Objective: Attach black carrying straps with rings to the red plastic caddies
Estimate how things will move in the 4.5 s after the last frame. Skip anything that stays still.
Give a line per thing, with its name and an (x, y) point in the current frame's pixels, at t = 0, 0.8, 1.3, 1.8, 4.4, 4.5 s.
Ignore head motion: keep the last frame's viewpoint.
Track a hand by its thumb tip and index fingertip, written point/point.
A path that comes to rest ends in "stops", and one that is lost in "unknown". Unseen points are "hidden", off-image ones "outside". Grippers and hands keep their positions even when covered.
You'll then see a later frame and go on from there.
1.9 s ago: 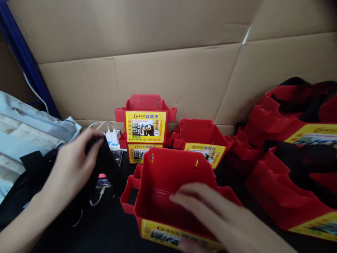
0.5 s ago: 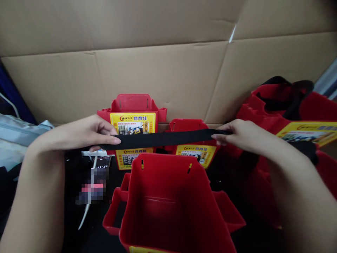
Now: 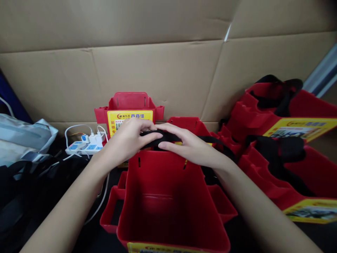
red plastic caddy with yellow label: (166, 204) (166, 204) (166, 204) (166, 204) (172, 200) (172, 200)
black strap with metal rings: (161, 138) (163, 131) (169, 131) (165, 144) (144, 149) (142, 137)
left hand: (164, 135)/(158, 138) (156, 130)/(151, 129) (135, 129)/(130, 130) (164, 146)/(162, 145) unknown
right hand: (159, 144)/(151, 131) (172, 131)/(163, 115) (206, 127)/(205, 122) (171, 142)/(165, 141) (190, 158)/(175, 149) (184, 161)/(169, 150)

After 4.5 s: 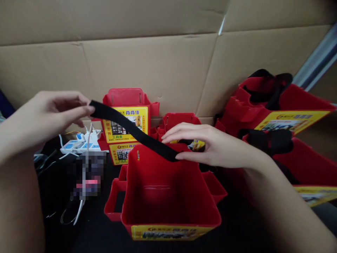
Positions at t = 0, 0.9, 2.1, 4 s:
red plastic caddy with yellow label: (166, 193) (165, 191) (165, 201) (165, 201)
black strap with metal rings: (137, 134) (142, 154) (158, 149) (185, 159)
left hand: (95, 110)/(92, 110) (123, 137)/(122, 138) (99, 130)/(104, 127) (156, 161)/(161, 120)
right hand: (178, 155)/(164, 145) (178, 165)/(185, 168) (246, 212)/(240, 208) (167, 144)/(165, 144)

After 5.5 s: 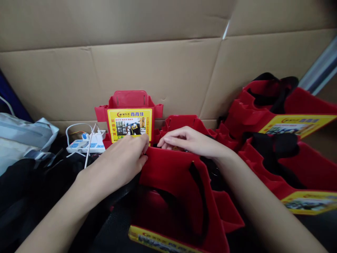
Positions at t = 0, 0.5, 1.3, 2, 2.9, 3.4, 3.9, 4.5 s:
red plastic caddy with yellow label: (175, 200) (172, 195) (172, 205) (172, 208) (171, 215) stops
black strap with metal rings: (168, 197) (162, 190) (155, 198) (163, 207) (165, 143) (170, 133) (163, 128) (161, 139)
left hand: (143, 154)/(142, 154) (148, 151)/(145, 140) (140, 154)/(139, 160) (137, 156)/(135, 162) (140, 162)/(134, 168) (166, 142)/(160, 126) (114, 136)/(117, 139) (146, 145)/(142, 149)
right hand: (165, 141)/(159, 147) (150, 149)/(147, 154) (158, 146)/(154, 149) (158, 147)/(156, 150) (177, 130)/(173, 130) (172, 126)/(166, 124) (204, 123)/(209, 129) (178, 134)/(177, 138)

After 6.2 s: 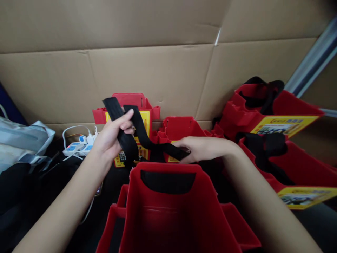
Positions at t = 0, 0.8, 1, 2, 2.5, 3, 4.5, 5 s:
black strap with metal rings: (150, 144) (152, 136) (153, 142) (156, 146) (154, 147) (155, 145) (154, 145) (153, 148)
left hand: (131, 110)/(124, 115) (137, 113)/(143, 112) (141, 114)/(145, 115) (158, 143)/(157, 143) (157, 140)/(154, 141) (151, 126)/(146, 142) (155, 138)/(148, 142) (161, 145)/(156, 138)
right hand: (179, 164)/(165, 154) (186, 160)/(184, 161) (187, 160)/(179, 160) (159, 137)/(162, 138) (161, 137)/(160, 139) (163, 129)/(160, 129) (156, 143)/(158, 141) (159, 145)/(157, 146)

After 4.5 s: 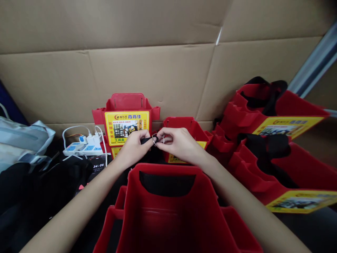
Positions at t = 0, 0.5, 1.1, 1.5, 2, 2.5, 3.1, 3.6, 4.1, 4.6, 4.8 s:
black strap with metal rings: (154, 146) (153, 149) (155, 147) (155, 146) (155, 148) (158, 150) (156, 141) (156, 148) (154, 144) (161, 136) (161, 138)
left hand: (155, 138)/(148, 143) (160, 146)/(156, 139) (156, 146)/(154, 139) (154, 146)/(155, 141) (155, 148)/(162, 141) (157, 148)/(165, 141) (155, 143)/(162, 135) (155, 148)/(162, 140) (152, 146)/(161, 137) (149, 146)/(160, 138) (149, 149)/(161, 139)
right hand: (156, 144)/(158, 142) (159, 145)/(157, 147) (153, 139)/(158, 142) (155, 142)/(158, 138) (159, 142)/(156, 141) (158, 145)/(154, 146) (160, 141)/(158, 139) (155, 140)/(157, 141) (161, 141)/(159, 137) (185, 117)/(185, 117) (171, 127)/(171, 113)

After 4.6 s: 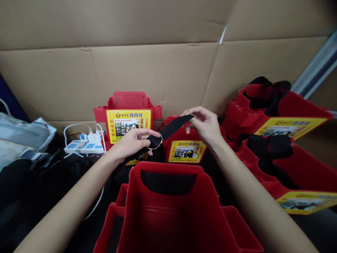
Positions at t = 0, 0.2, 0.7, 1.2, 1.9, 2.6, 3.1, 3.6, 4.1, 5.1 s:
black strap with metal rings: (162, 135) (163, 137) (157, 140) (159, 148) (163, 143) (158, 141) (161, 138) (160, 139) (166, 199) (173, 190)
left hand: (150, 145)/(161, 137) (150, 147)/(162, 138) (151, 146)/(162, 137) (149, 151)/(172, 139) (157, 141)/(156, 141) (148, 141)/(152, 139) (145, 136)/(145, 138) (136, 136)/(135, 139) (134, 139)/(151, 153) (126, 154)/(125, 150)
right hand: (187, 116)/(187, 116) (173, 126)/(173, 112) (166, 133)/(160, 132) (158, 148)/(153, 139) (162, 142)/(162, 140) (168, 143)/(167, 144) (178, 137)/(182, 142) (186, 138)/(188, 143) (245, 177)/(239, 206) (173, 137)/(167, 130)

